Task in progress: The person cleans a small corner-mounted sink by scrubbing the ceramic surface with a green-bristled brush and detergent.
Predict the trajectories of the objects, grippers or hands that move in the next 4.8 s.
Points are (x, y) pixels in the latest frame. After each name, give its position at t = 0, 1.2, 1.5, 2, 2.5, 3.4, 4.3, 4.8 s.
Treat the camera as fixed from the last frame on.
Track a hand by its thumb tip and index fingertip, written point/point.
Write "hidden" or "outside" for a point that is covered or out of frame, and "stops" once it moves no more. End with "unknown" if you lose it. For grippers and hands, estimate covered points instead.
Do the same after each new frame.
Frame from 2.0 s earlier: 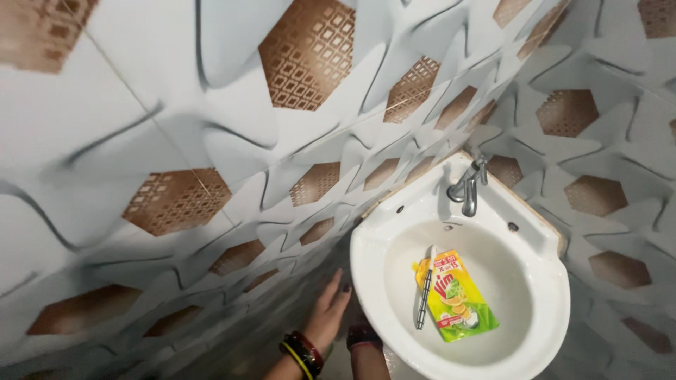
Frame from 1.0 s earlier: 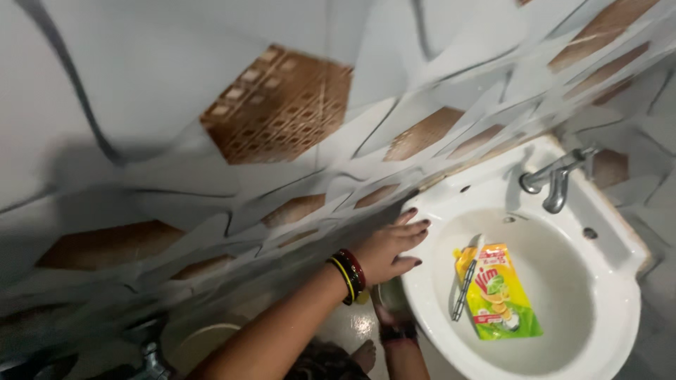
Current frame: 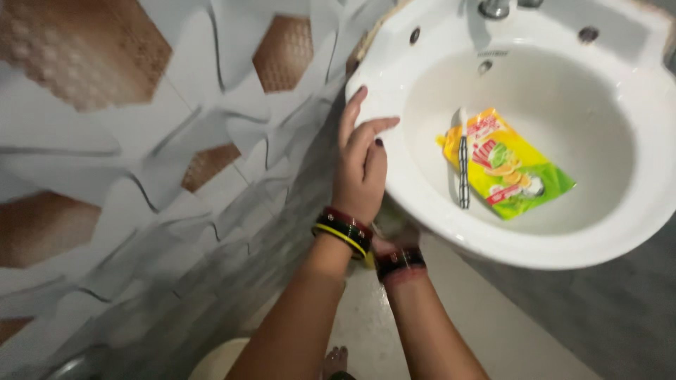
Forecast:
green-bristled scrub brush: (392, 220) (404, 240) (411, 248) (438, 266) (462, 283) (562, 279) hidden hidden
left hand: (374, 146)/(395, 122) (393, 163)/(411, 145) (401, 163)/(416, 146) (403, 163)/(416, 152) (393, 160)/(406, 150) (572, 284)/(520, 253) (583, 289)/(551, 265) (597, 291)/(570, 266)
right hand: (417, 174)/(386, 150) (426, 214)/(395, 202) (431, 217)/(403, 202) (441, 235)/(417, 218) (478, 249)/(449, 232) (593, 248)/(560, 224) (601, 217)/(570, 196) (592, 217)/(562, 198)

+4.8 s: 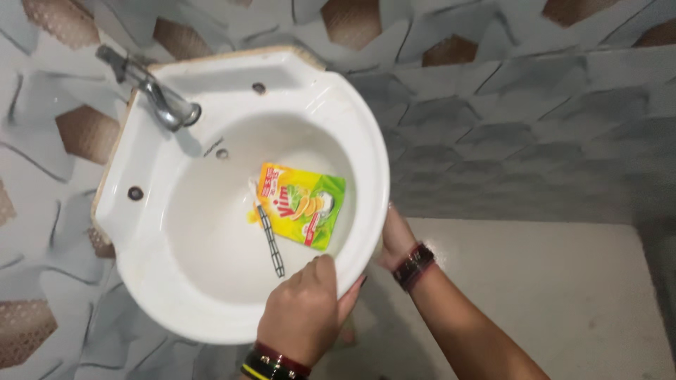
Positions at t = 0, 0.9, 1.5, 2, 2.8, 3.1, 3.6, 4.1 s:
green-bristled scrub brush: hidden (398, 222) (363, 239) (369, 2) outside (377, 9) outside outside
left hand: (361, 282)/(327, 281) (362, 281)/(327, 267) (359, 281)/(334, 264) (366, 264)/(332, 250) (360, 233)/(358, 224) (344, 197)/(325, 190) (356, 150)/(327, 118) (251, 79)/(261, 84)
right hand: (377, 186)/(352, 184) (392, 171)/(363, 172) (369, 269)/(359, 216) (355, 54)/(315, 23) (343, 26)/outside (353, 37)/outside (364, 22)/outside (240, 6)/outside

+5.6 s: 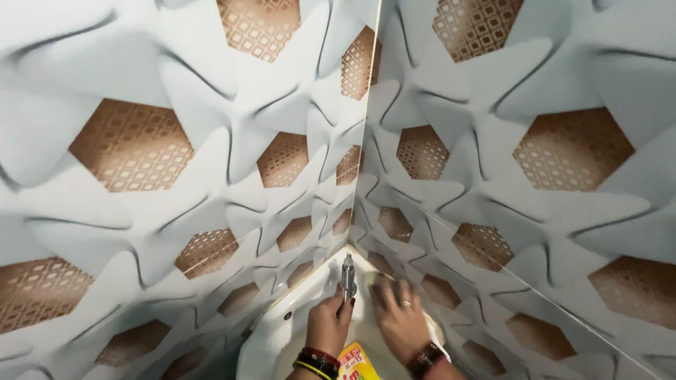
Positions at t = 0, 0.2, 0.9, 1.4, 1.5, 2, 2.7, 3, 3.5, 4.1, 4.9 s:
green-bristled scrub brush: (389, 292) (375, 277) outside outside outside outside (336, 356) (339, 348) (340, 354) (274, 358) (294, 348)
left hand: (351, 301)/(344, 284) (350, 303)/(344, 285) outside outside outside outside (309, 321)/(349, 330) (315, 315)/(353, 321) (322, 320)/(351, 321) outside/(270, 325) (306, 373)/(290, 317)
right hand: (385, 317)/(376, 291) (368, 301)/(364, 278) outside outside outside outside (366, 263)/(363, 262) (376, 270)/(370, 265) (380, 319)/(365, 313) (345, 311)/(340, 306) (358, 321)/(353, 321)

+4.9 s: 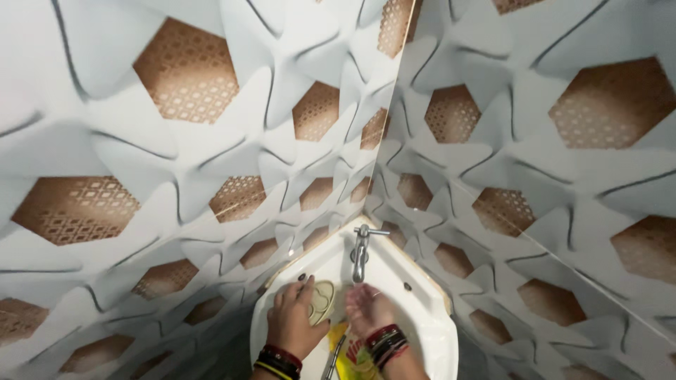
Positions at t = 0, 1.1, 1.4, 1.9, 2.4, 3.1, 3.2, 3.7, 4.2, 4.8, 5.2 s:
green-bristled scrub brush: (316, 302) (338, 274) (341, 268) (333, 262) (333, 267) (330, 319) (324, 319) (349, 325) (355, 306) (405, 249) (393, 245)
left hand: (326, 323)/(313, 275) (344, 296)/(334, 258) (347, 288)/(342, 252) (343, 282)/(343, 254) (338, 291)/(337, 258) (320, 304)/(329, 304) (313, 304)/(328, 304) (340, 304)/(354, 302) (343, 303)/(349, 288) (367, 280)/(371, 279) (371, 276)/(367, 274)
right hand: (369, 286)/(365, 286) (379, 242)/(369, 246) (377, 272)/(366, 270) (357, 282)/(347, 277) (394, 264)/(388, 260) (371, 277)/(359, 275) (367, 276)/(355, 274) (360, 303)/(349, 302) (375, 302)/(376, 280) (404, 266)/(427, 255) (389, 259)/(408, 248)

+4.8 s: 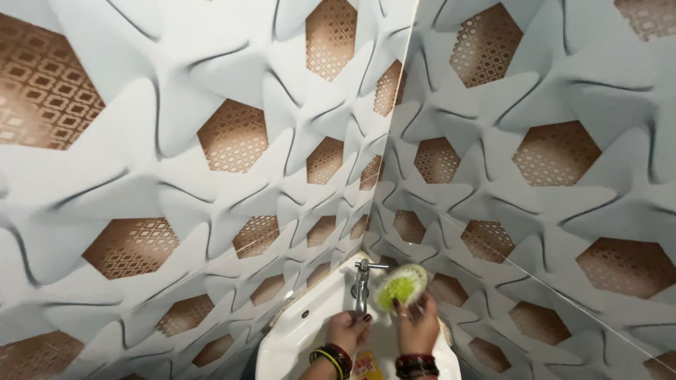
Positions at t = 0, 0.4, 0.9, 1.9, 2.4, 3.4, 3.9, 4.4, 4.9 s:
green-bristled scrub brush: (401, 288) (389, 283) (403, 291) (390, 299) stops
left hand: (366, 321)/(369, 320) (369, 316)/(365, 315) (368, 314)/(363, 313) (372, 311)/(370, 318) (336, 337)/(333, 339) outside outside/(277, 377) outside (329, 332)/(328, 308)
right hand: (400, 304)/(422, 292) (385, 296)/(404, 285) (399, 310)/(413, 305) (394, 329)/(413, 350) (379, 321)/(372, 319) (364, 314)/(359, 309) (297, 341)/(281, 340) (364, 320)/(357, 312) (352, 302)/(344, 298)

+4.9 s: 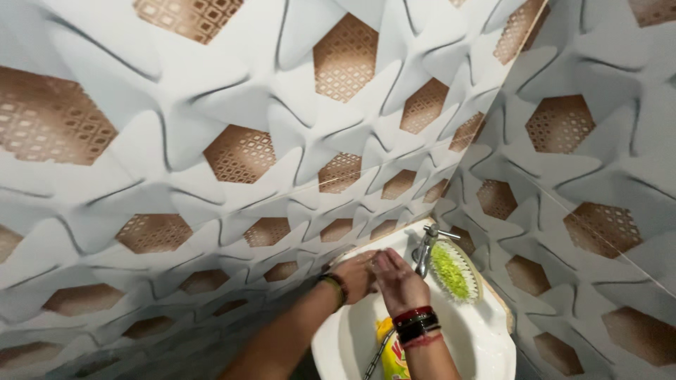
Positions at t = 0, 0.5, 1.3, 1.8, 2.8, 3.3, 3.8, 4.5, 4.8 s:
yellow-green Vim detergent pouch: (392, 350) (392, 350) (392, 350) (392, 350) (385, 379) (372, 299) (410, 234) (397, 234) (396, 238)
small knife with striped handle: (378, 355) (378, 355) (378, 355) (378, 355) (395, 367) (398, 297) (476, 229) (470, 266) (470, 266)
left hand: (375, 294)/(377, 272) (343, 311)/(363, 281) outside outside outside/(338, 374) (379, 306)/(375, 299) (400, 244)/(398, 244) (398, 259)/(385, 254) (355, 304)/(344, 289)
right hand: (401, 272)/(395, 266) (408, 282)/(402, 277) (414, 281)/(409, 279) (396, 301)/(391, 302) (392, 370)/(405, 348) (395, 302)/(402, 285) (486, 254)/(490, 237) (442, 308)/(441, 304) (396, 336)/(393, 335)

